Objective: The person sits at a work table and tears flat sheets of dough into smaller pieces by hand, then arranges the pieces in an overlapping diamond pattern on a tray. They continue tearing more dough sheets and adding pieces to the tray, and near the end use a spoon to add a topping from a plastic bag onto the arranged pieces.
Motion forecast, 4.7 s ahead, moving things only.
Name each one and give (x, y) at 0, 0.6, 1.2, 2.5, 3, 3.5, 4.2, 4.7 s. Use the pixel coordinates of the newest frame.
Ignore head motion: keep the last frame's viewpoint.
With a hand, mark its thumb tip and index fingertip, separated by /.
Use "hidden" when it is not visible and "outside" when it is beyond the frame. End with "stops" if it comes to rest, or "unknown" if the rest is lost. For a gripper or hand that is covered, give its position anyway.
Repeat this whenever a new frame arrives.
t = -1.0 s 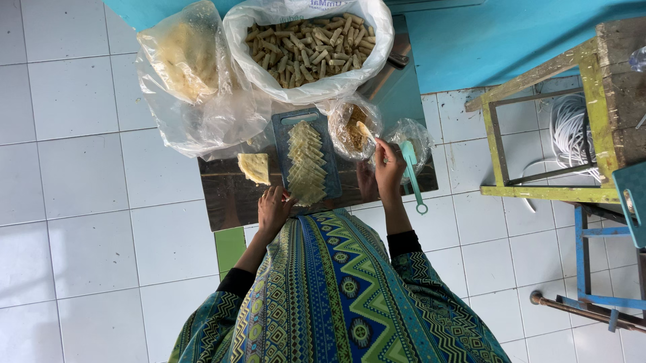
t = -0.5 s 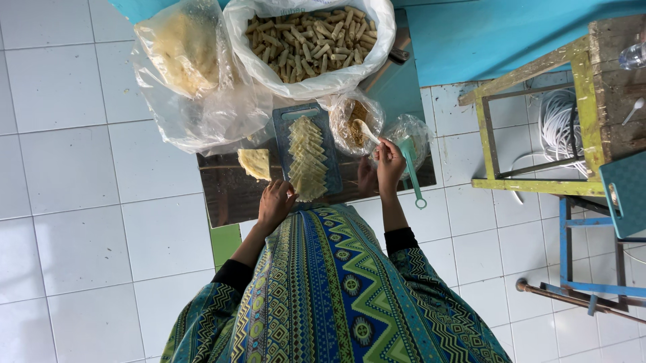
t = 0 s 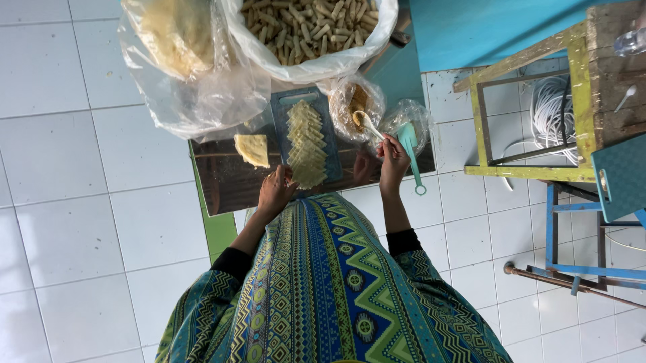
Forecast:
small white plastic spoon: (367, 123) (323, 172) (317, 177) (364, 106) stops
left hand: (297, 185)/(289, 173) (305, 186)/(294, 167) (302, 185)/(291, 165) (301, 189)/(299, 180) (303, 189)/(304, 184) (303, 182)/(301, 176) (306, 181)/(300, 181) (305, 183)/(303, 182)
right hand: (385, 137)/(383, 130) (344, 177)/(340, 172) (342, 183)/(337, 178) (322, 180)/(327, 177) (313, 191)/(310, 179) (310, 179)/(312, 168) (311, 177)/(315, 173) (309, 183)/(309, 174)

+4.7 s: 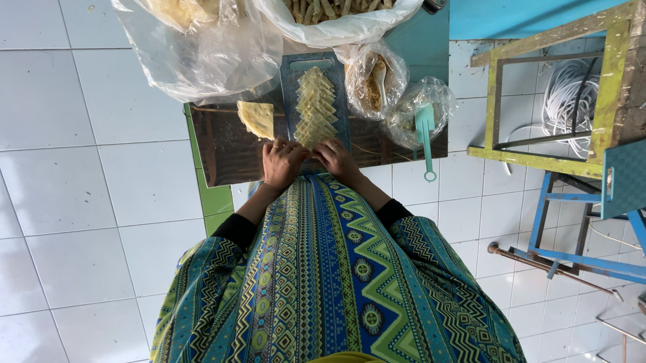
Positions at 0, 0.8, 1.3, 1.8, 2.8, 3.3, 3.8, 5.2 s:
small white plastic spoon: (380, 78) (380, 78) (380, 78) (380, 78) (383, 82) (369, 104) (323, 142) (383, 90)
thin pale dough wrapper: (309, 152) (313, 118) (316, 141) outside hidden hidden hidden hidden
left hand: (307, 153)/(304, 153) (310, 116)/(306, 100) (309, 143)/(302, 138) (310, 144)/(305, 139) (309, 145)/(305, 131) (310, 150)/(302, 132) (313, 154)/(300, 131) (305, 151)/(299, 131)
right hand: (311, 154)/(312, 145) (317, 119)/(316, 108) (330, 138)/(319, 132) (400, 14)/(402, 1) (387, 88)/(388, 82) (380, 123)/(380, 116) (337, 153)/(336, 145) (394, 111)/(393, 105)

